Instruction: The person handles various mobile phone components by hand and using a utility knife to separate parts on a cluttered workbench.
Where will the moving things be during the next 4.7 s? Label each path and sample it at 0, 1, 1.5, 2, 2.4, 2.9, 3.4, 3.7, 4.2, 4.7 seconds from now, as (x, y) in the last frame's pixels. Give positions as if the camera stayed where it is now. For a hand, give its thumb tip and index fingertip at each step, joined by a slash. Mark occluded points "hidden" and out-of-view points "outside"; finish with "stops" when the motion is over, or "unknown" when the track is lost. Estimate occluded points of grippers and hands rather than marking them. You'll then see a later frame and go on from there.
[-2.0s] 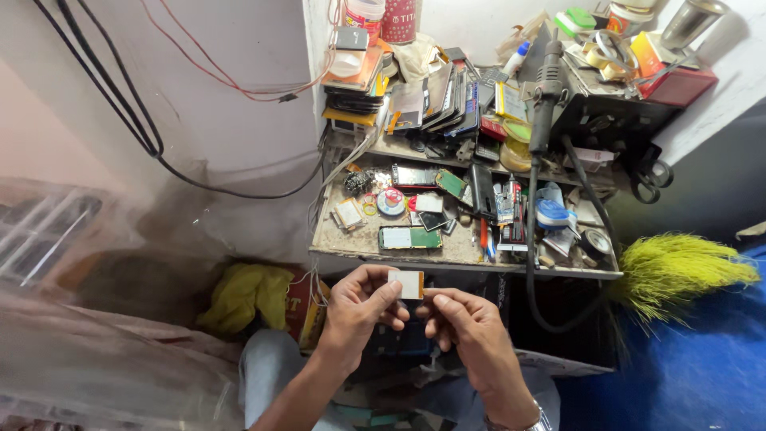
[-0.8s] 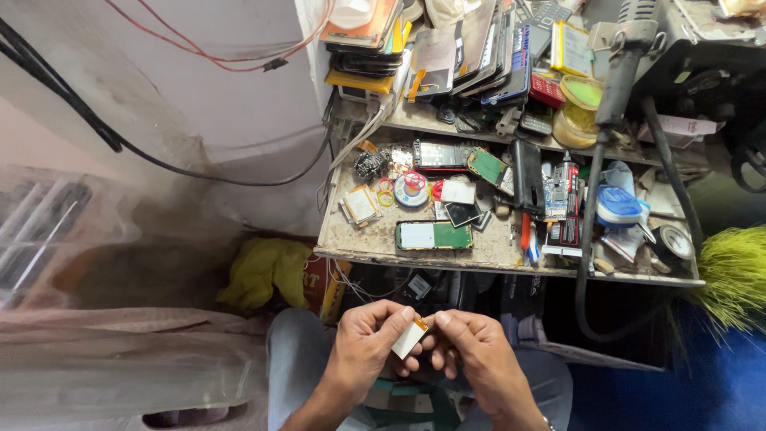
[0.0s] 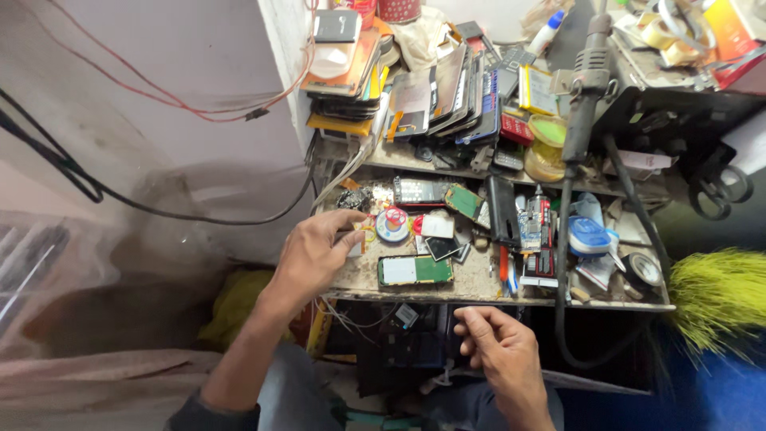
white LCD panel with orange flex strip: (356, 243) hidden hidden (400, 223) (360, 237) stops
green phone circuit board with white keypad sheet: (415, 271) (415, 271) (415, 271) (415, 271) (415, 271) (412, 276) (411, 319) (412, 329) (420, 334) (414, 329)
black plastic phone housing: (415, 283) hidden hidden hidden hidden (418, 289) (413, 323) (414, 331) (420, 337) (414, 333)
small silver-backed LCD panel: (437, 226) (437, 226) (437, 226) (435, 225) (380, 214) (375, 222) stops
small black LCD panel: (442, 247) (442, 247) (442, 247) (433, 247) (390, 225) (394, 216) stops
left hand: (361, 232)/(361, 214) (402, 293)/(405, 246) (410, 264)/(412, 229) (399, 229)/(400, 212) (359, 251)/(355, 230) (410, 300)/(413, 252) (409, 313)/(411, 313) (408, 327)/(412, 326) (403, 322)/(416, 329) (392, 317)/(407, 321)
right hand: (469, 314)/(456, 316) (475, 274)/(478, 270) (441, 243)/(466, 229) (441, 227)/(448, 216) (405, 202)/(413, 191) (459, 273)/(461, 266) (442, 307)/(435, 303) (427, 328)/(423, 319) (433, 334)/(422, 325) (434, 343)/(423, 336)

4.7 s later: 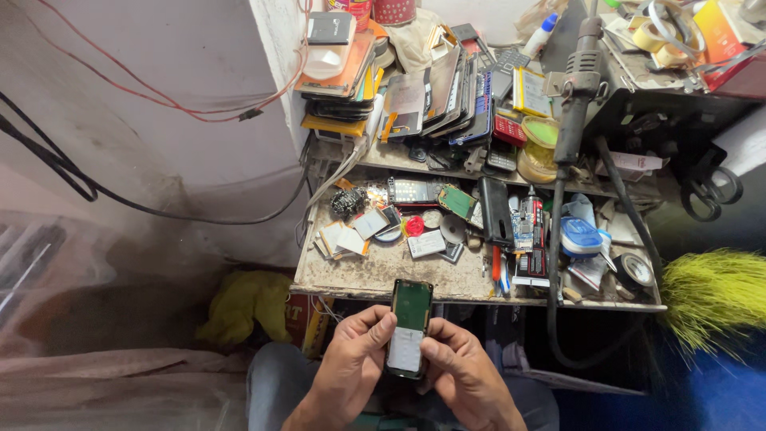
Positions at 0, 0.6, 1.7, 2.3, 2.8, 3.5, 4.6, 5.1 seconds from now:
green phone circuit board with white keypad sheet: (408, 329) (413, 341) (414, 356) (398, 328) (409, 352) (409, 352) (408, 358) (407, 369)
black plastic phone housing: (408, 333) (413, 343) (414, 358) (398, 330) (409, 354) (409, 354) (408, 360) (407, 369)
left hand: (386, 317)/(401, 321) (399, 323)/(410, 320) (405, 341)/(411, 350) (383, 318)/(393, 326) (394, 325)/(405, 326) (395, 327)/(402, 322) (385, 331)/(397, 317) (395, 382)/(403, 323)
right hand: (428, 343)/(417, 337) (429, 334)/(416, 330) (444, 323)/(430, 321) (416, 355)/(425, 328) (420, 349)/(413, 348) (416, 353)/(412, 347) (427, 347)/(418, 347) (419, 341)/(420, 340)

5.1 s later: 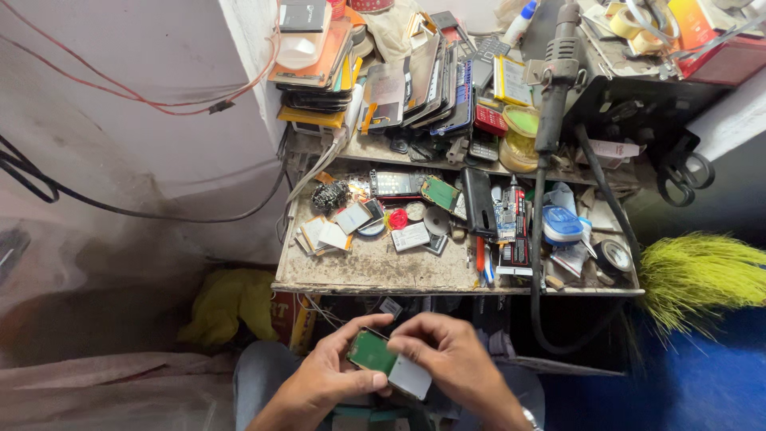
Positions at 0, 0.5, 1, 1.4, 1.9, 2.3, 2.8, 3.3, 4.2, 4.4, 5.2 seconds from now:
green phone circuit board with white keypad sheet: (391, 364) (375, 341) (370, 340) (371, 336) (373, 340) (372, 333) (364, 326) (361, 324) (355, 324) (351, 323) (347, 324)
black plastic phone housing: (391, 364) (377, 341) (373, 340) (374, 336) (376, 340) (372, 331) (365, 324) (361, 322) (355, 322) (351, 320) (347, 321)
orange utility knife: (480, 256) (473, 244) (457, 261) (456, 262) (461, 321) (456, 363) (444, 394) (445, 389) (446, 391) (444, 406) outside
left hand: (379, 377)/(386, 318) (367, 340)/(364, 321) (381, 339)/(382, 323) (383, 335)/(381, 322) (379, 328)/(384, 323) (362, 320)/(373, 311) (356, 317)/(364, 306) (350, 314)/(360, 303) (330, 306)/(372, 311) (324, 303)/(366, 303) (321, 309)/(355, 286)
right hand: (402, 335)/(404, 334) (470, 253)/(483, 243) (473, 278)/(462, 257) (444, 292)/(435, 284) (419, 316)/(417, 300) (410, 350)/(416, 332) (399, 369)/(405, 353) (399, 370)/(402, 358) (409, 370)/(399, 353) (401, 380)/(398, 358) (358, 417)/(350, 388)

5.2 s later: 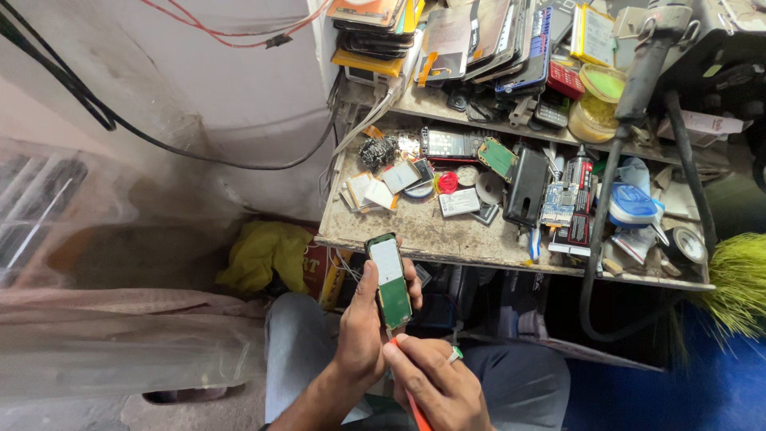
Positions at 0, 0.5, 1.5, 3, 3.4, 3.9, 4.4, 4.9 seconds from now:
green phone circuit board with white keypad sheet: (390, 281) (387, 283) (394, 284) (430, 290) (568, 259) (525, 254) (424, 215) (424, 215)
black plastic phone housing: (390, 279) (388, 281) (392, 282) (401, 277) (493, 208) (537, 165) stops
orange utility knife: (415, 405) (435, 393) (445, 402) (499, 316) (641, 317) (585, 300) (447, 223) (460, 233)
left hand: (365, 263)/(401, 244) (362, 260)/(407, 246) (370, 261)/(414, 253) (409, 294)/(418, 248) (497, 190)/(494, 171) (539, 138)/(542, 103) (390, 230)/(390, 207) (414, 236)/(413, 213)
right hand: (396, 375)/(392, 346) (406, 372)/(408, 354) (422, 373)/(418, 357) (434, 337)/(453, 303) (555, 310)/(573, 284) (529, 294)/(552, 263) (448, 243)/(457, 205) (469, 247)/(473, 237)

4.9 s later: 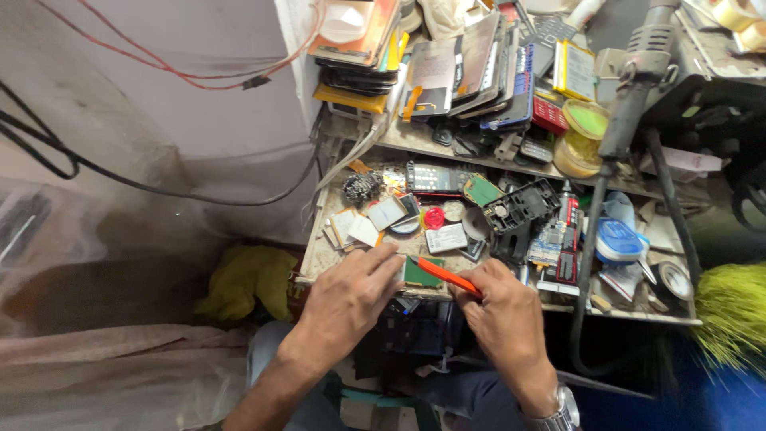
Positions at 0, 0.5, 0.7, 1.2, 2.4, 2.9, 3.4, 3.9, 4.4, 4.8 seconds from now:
orange utility knife: (446, 275) (473, 278) (547, 263) (586, 272) (481, 227) (485, 227) (488, 226) (489, 226) (480, 225) (487, 222)
left hand: (399, 283)/(398, 260) (406, 286)/(403, 250) (408, 258)/(409, 227) (366, 245)/(362, 213) (367, 243)/(363, 200) (426, 244)/(427, 219) (440, 234)/(425, 218) (444, 220)/(437, 182) (446, 221)/(435, 174) (443, 220)/(434, 173)
right hand: (456, 289)/(460, 279) (485, 285)/(490, 266) (513, 264)/(507, 261) (571, 261)/(525, 266) (457, 220)/(465, 202) (460, 220)/(466, 206) stops

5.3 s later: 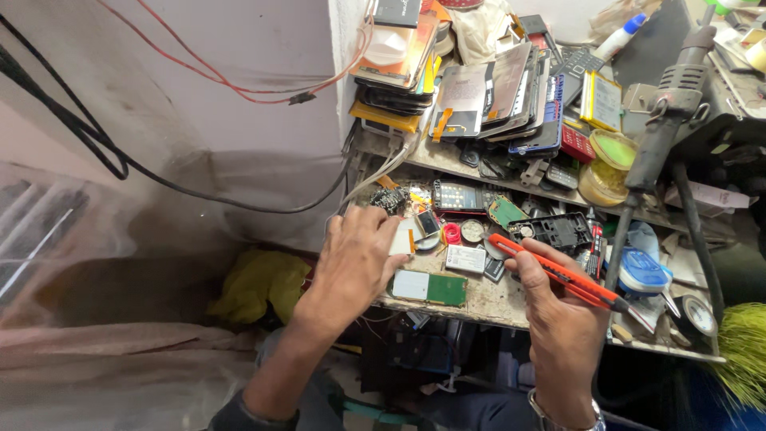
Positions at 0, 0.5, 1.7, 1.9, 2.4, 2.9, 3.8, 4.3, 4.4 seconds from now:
white LCD panel with orange flex strip: (401, 241) (412, 255) (418, 261) (417, 261) (388, 271) (375, 288) stops
orange utility knife: (558, 272) (516, 286) (505, 320) (508, 323) (574, 295) (584, 250) (576, 240) stops
left hand: (407, 259)/(399, 221) (419, 279)/(411, 238) (425, 287)/(426, 241) (424, 287)/(425, 240) (396, 295)/(390, 254) (384, 313)/(377, 267) (383, 316)/(381, 270) (382, 314)/(374, 271) (381, 313)/(372, 272)
right hand: (523, 259)/(526, 242) (507, 287)/(502, 265) (483, 323)/(483, 303) (483, 322)/(483, 306) (551, 295)/(529, 290) (577, 253)/(602, 233) outside outside outside

